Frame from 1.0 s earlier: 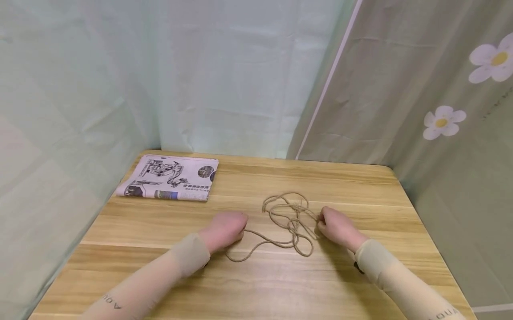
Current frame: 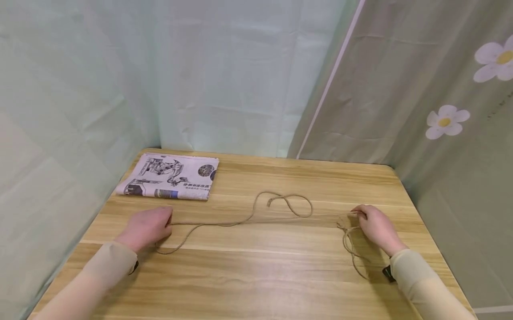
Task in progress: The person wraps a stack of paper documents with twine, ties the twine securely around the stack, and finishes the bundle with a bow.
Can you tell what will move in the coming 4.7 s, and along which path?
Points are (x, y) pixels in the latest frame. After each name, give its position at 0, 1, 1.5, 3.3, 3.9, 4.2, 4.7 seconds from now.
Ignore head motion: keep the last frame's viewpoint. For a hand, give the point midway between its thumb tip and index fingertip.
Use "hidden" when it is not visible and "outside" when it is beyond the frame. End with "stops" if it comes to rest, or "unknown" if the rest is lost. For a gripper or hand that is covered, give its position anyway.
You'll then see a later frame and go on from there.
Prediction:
brown twine: (261, 219) (270, 224) (260, 230) (240, 234) (247, 231) (251, 209) (254, 220)
left hand: (157, 227) (238, 211) (229, 201) (156, 212) (165, 222) (146, 217) (136, 216)
right hand: (346, 214) (311, 224) (314, 225) (338, 215) (348, 215) (359, 215) (363, 218)

